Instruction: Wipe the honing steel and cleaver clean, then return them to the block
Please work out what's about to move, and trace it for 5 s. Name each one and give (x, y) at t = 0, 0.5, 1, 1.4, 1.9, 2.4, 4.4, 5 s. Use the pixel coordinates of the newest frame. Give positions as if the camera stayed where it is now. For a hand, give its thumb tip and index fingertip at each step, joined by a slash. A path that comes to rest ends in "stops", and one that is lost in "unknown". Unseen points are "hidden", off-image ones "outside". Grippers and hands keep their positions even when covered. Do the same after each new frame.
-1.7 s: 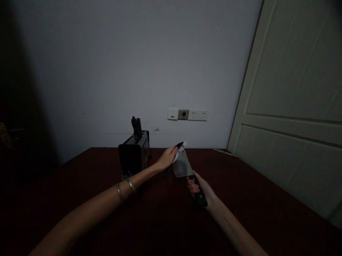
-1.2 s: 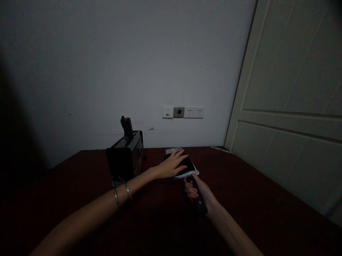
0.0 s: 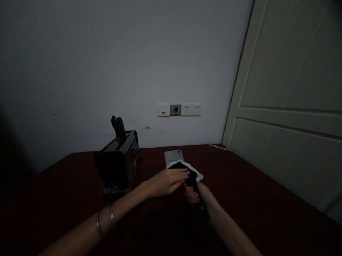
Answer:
steel cleaver with black handle: (175, 158) (178, 152) (184, 175) (184, 176) (182, 172) (174, 180) (178, 157) (183, 153)
black and white wiping cloth: (185, 174) (181, 167) (180, 160) (182, 163) (180, 152) (172, 146) (182, 173) (180, 169)
left hand: (183, 182)/(192, 178) (178, 178)/(188, 173) (174, 170)/(185, 166) (175, 169)/(186, 168) (179, 166)/(186, 157) (175, 163)/(178, 148) (182, 190)/(192, 177) (182, 198)/(190, 174)
right hand: (184, 177)/(186, 185) (189, 175)/(189, 184) (192, 171)/(189, 183) (192, 172)/(190, 185) (190, 172)/(187, 184) (184, 179)/(179, 195) (189, 181)/(191, 201) (194, 177)/(194, 199)

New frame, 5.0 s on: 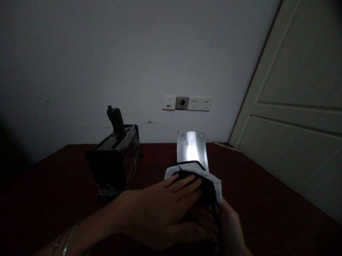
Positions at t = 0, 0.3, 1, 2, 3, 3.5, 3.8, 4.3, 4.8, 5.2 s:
steel cleaver with black handle: (193, 156) (196, 184) (191, 158) (187, 182) (186, 196) (184, 149) (183, 187) (186, 147) (190, 184) (191, 189)
black and white wiping cloth: (194, 183) (186, 164) (191, 184) (181, 145) (185, 153) (192, 174) (176, 142) (190, 173) (182, 148) (188, 161)
left hand: (202, 234)/(208, 191) (193, 207)/(196, 175) (193, 221)/(204, 192) (188, 174)/(190, 150) (195, 190)/(194, 158) (203, 231)/(201, 179) (185, 177)/(183, 146) (198, 237)/(199, 180) (194, 199)/(191, 157) (196, 214)/(196, 167)
right hand: (208, 188)/(209, 219) (206, 186)/(199, 204) (206, 188)/(210, 220) (200, 191)/(193, 210) (196, 196)/(189, 222) (203, 192)/(196, 215) (199, 196)/(190, 218) (206, 192)/(195, 214) (203, 196)/(194, 218) (203, 195)/(192, 219)

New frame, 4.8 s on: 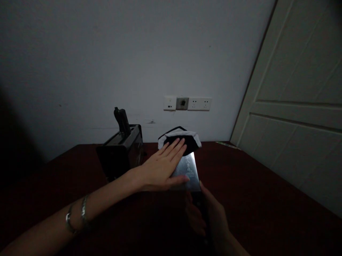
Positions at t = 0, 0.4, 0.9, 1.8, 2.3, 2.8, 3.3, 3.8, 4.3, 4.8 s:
steel cleaver with black handle: (187, 173) (188, 178) (192, 183) (186, 155) (188, 159) (181, 159) (182, 147) (184, 144) (182, 178) (186, 178)
black and white wiping cloth: (180, 142) (185, 152) (189, 162) (197, 183) (187, 183) (189, 186) (179, 171) (185, 167) (184, 159) (184, 151)
left hand: (190, 183)/(188, 149) (191, 195)/(192, 158) (198, 211)/(198, 167) outside/(207, 191) (182, 254)/(199, 193) (186, 248)/(202, 196) (168, 218)/(186, 176) (179, 217)/(192, 173) unknown
right hand: (198, 182)/(190, 201) (198, 182)/(189, 202) (198, 182)/(192, 206) (202, 184)/(199, 207) (204, 178)/(203, 205) (198, 191)/(198, 202) (199, 179)/(195, 203) (201, 179)/(196, 201) (194, 184)/(187, 205) (197, 183)/(189, 203)

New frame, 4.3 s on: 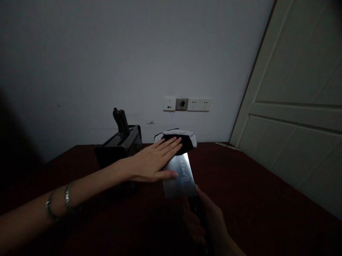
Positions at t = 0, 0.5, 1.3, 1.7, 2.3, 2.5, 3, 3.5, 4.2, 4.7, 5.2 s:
steel cleaver with black handle: (182, 179) (186, 180) (181, 153) (182, 179) (184, 153) (181, 153) (186, 175) (178, 147) (186, 180) (181, 157) (184, 154)
black and white wiping cloth: (184, 160) (183, 152) (191, 179) (178, 141) (192, 181) (191, 180) (176, 147) (186, 172) (184, 155) (190, 185) (178, 176)
right hand: (193, 186)/(186, 207) (196, 185)/(189, 205) (201, 184)/(199, 211) (194, 186)/(187, 208) (206, 183)/(200, 212) (203, 184)/(200, 214) (200, 181)/(193, 200) (199, 186)/(192, 210) (196, 183)/(188, 204) (201, 187)/(202, 217) (197, 180)/(200, 209)

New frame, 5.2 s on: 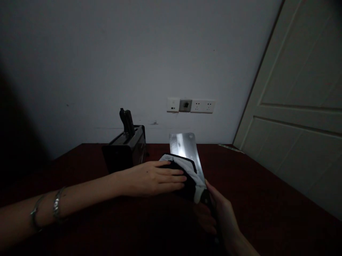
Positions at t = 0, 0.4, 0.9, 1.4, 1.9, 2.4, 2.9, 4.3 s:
steel cleaver with black handle: (188, 154) (186, 177) (185, 174) (190, 172) (196, 168) (194, 168) (186, 168) (181, 157)
black and white wiping cloth: (182, 176) (173, 155) (169, 134) (160, 141) (177, 201) (175, 220) (178, 212) (174, 219)
left hand: (168, 189)/(186, 190) (156, 165)/(177, 164) (152, 142)/(173, 137) (153, 132)/(162, 124) (167, 208)/(176, 193) (178, 253)/(180, 234) (185, 222)/(177, 230) (175, 176)/(182, 185)
right hand: (201, 180)/(204, 208) (199, 183)/(194, 201) (200, 182)/(195, 203) (200, 178)/(196, 193) (205, 175)/(200, 188) (204, 174)/(200, 188) (196, 174)/(191, 188) (181, 169)/(178, 181)

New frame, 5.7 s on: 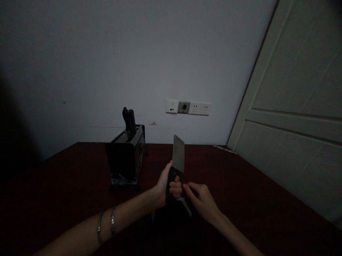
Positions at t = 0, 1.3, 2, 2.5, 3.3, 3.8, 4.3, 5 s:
steel cleaver with black handle: (178, 161) (168, 168) (169, 175) (168, 161) (170, 167) (167, 175) (170, 176) (167, 183)
black and white wiping cloth: (173, 212) (195, 156) (170, 146) (165, 177) (171, 185) (177, 158) (176, 158) (168, 173)
left hand: (171, 162)/(174, 180) (159, 175)/(154, 197) (159, 181)/(154, 203) (159, 183)/(155, 201) (159, 180)/(153, 204) (159, 180)/(154, 203) (160, 182)/(155, 204) (161, 183)/(156, 204)
right hand: (183, 185)/(182, 195) (198, 151)/(195, 153) (176, 151)/(169, 144) (167, 185)/(156, 181) (175, 194)/(163, 188) (180, 166)/(172, 160) (178, 165)/(169, 159) (172, 179)/(163, 174)

